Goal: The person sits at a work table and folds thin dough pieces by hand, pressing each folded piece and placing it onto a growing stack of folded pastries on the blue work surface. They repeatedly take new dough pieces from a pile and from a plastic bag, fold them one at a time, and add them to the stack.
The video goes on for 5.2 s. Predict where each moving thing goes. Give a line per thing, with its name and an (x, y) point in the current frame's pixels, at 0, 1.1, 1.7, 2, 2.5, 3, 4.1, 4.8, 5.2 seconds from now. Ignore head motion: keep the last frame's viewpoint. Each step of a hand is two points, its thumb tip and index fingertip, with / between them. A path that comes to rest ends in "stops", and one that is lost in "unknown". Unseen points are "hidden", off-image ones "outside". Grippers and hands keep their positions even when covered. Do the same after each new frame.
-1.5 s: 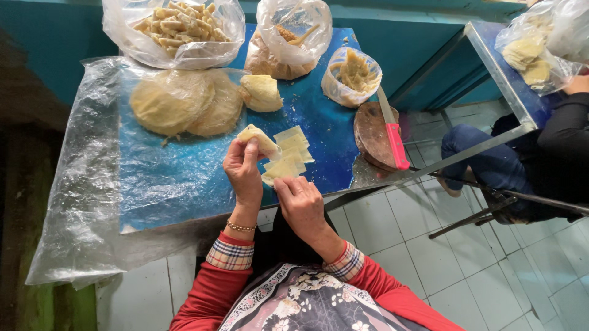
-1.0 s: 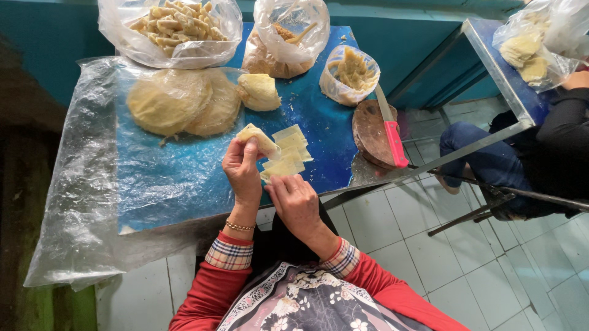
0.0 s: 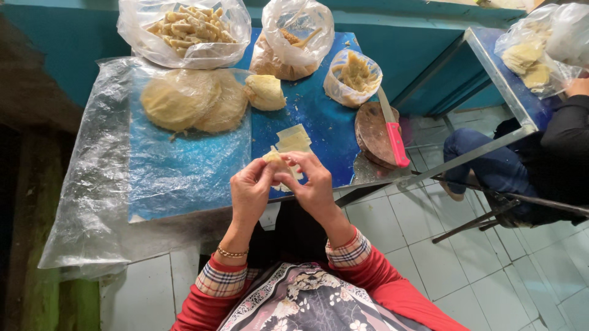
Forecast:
thin dough wrapper with filling: (272, 158) (244, 171) (238, 168) (268, 178) (276, 188) (275, 188) (282, 190) stops
thin square dough wrapper: (287, 167) (293, 161) (275, 179) (282, 185) hidden hidden hidden hidden hidden
left hand: (272, 162)/(278, 160) (235, 170)/(246, 170) (229, 170)/(239, 170) (256, 176)/(268, 176) (265, 189)/(266, 187) (265, 190)/(259, 178) (267, 175)/(271, 171) stops
right hand: (282, 175)/(286, 157) (299, 156)/(293, 157) (269, 195)/(269, 177) (292, 177)/(288, 168) (286, 181)/(285, 174) (279, 179)/(282, 168) (355, 106)/(351, 96) (359, 107)/(360, 99) (361, 97)/(361, 85)

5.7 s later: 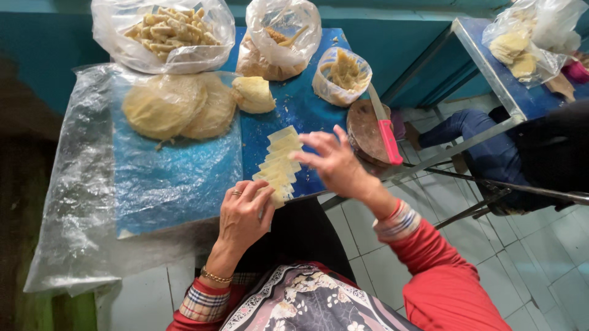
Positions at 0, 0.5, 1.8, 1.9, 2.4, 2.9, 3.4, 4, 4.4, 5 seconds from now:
right hand: (313, 163)/(295, 154) (297, 185)/(277, 171) (310, 144)/(285, 139) (311, 140)/(285, 137) (313, 131)/(289, 123) (332, 101)/(348, 70) (361, 104)/(354, 89) (347, 93)/(351, 66) (326, 90)/(327, 88) (291, 39)/(289, 38)

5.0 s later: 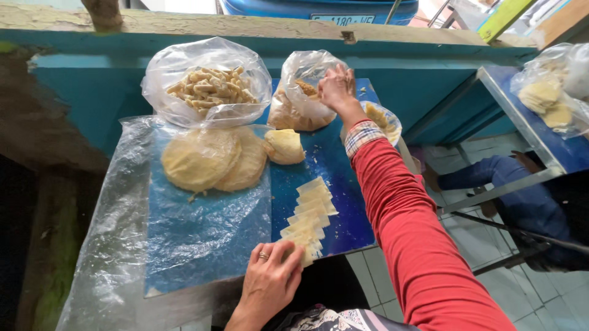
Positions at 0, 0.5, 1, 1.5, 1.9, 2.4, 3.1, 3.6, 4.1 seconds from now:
thin dough wrapper with filling: (305, 255) (305, 255) (305, 255) (305, 255) (305, 255) (305, 255) (301, 259) (302, 263) (296, 267)
small pale spoon: (316, 95) (324, 96) (336, 179) (312, 266) (310, 271) (312, 268) (325, 89) hidden hidden
left hand: (297, 269)/(301, 249) (294, 267)/(291, 257) (287, 279)/(288, 267) (290, 278)/(287, 266) (293, 274)/(289, 260) (293, 273)/(288, 259) (289, 267)/(283, 251) (292, 271)/(287, 260) (277, 264)/(275, 254)
right hand: (321, 92)/(319, 92) (331, 92)/(333, 93) (351, 180)/(348, 182) (322, 265)/(326, 263) (321, 272)/(319, 266) (324, 269)/(323, 264) (336, 90)/(333, 85) (315, 271)/(319, 256) (319, 270)/(315, 267)

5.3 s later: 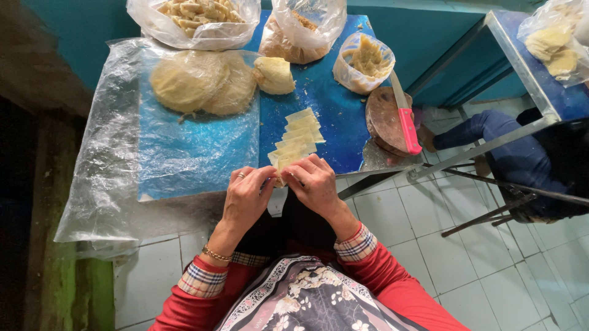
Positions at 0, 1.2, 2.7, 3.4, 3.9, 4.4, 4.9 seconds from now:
right hand: (284, 174)/(287, 172) (281, 187)/(278, 176) (285, 173)/(289, 169) (285, 171)/(288, 168) (284, 171)/(289, 169) (284, 168)/(291, 167) (284, 176)/(287, 171)

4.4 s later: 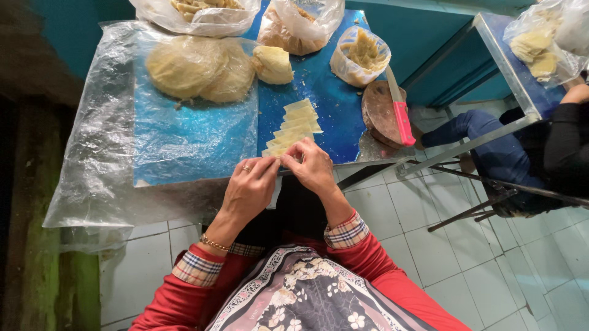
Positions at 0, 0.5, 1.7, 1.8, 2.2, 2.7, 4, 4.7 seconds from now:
thin dough wrapper with filling: (279, 161) (277, 163) (283, 158) (281, 159) (285, 157) (282, 158) (285, 148) (287, 143)
left hand: (273, 175)/(277, 160) (274, 176)/(275, 165) (278, 153)/(275, 157) (278, 153)/(276, 155) (278, 157)/(278, 156) (280, 161)/(278, 142) (276, 154)/(281, 146) (282, 152)/(281, 135)
right hand: (282, 157)/(289, 157) (282, 164)/(285, 160) (288, 155)/(292, 151) (284, 159)/(288, 155) (287, 154)/(290, 151) (286, 156)/(289, 154) (292, 148)/(291, 146) (294, 142)/(297, 139)

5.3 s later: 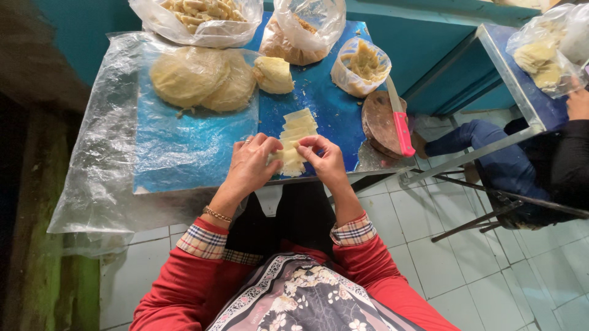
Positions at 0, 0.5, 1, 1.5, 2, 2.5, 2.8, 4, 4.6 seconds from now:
thin dough wrapper with filling: (287, 152) (301, 154) (295, 169) (300, 178) (290, 154) (284, 152) (285, 156) hidden hidden
left hand: (280, 164)/(278, 149) (293, 158)/(294, 148) (290, 175)/(297, 169) (296, 186)/(297, 178) (287, 161)/(285, 153) (280, 161)/(286, 149) (279, 163)/(287, 154) (203, 8)/outside (210, 10)/(210, 8)
right hand: (297, 147)/(298, 143) (307, 151)/(308, 145) (299, 171)/(303, 164) (305, 180)/(309, 176) (369, 84)/(366, 80) (309, 154)/(287, 143) (319, 151)/(298, 148) (307, 160)/(294, 141) (364, 92)/(365, 75)

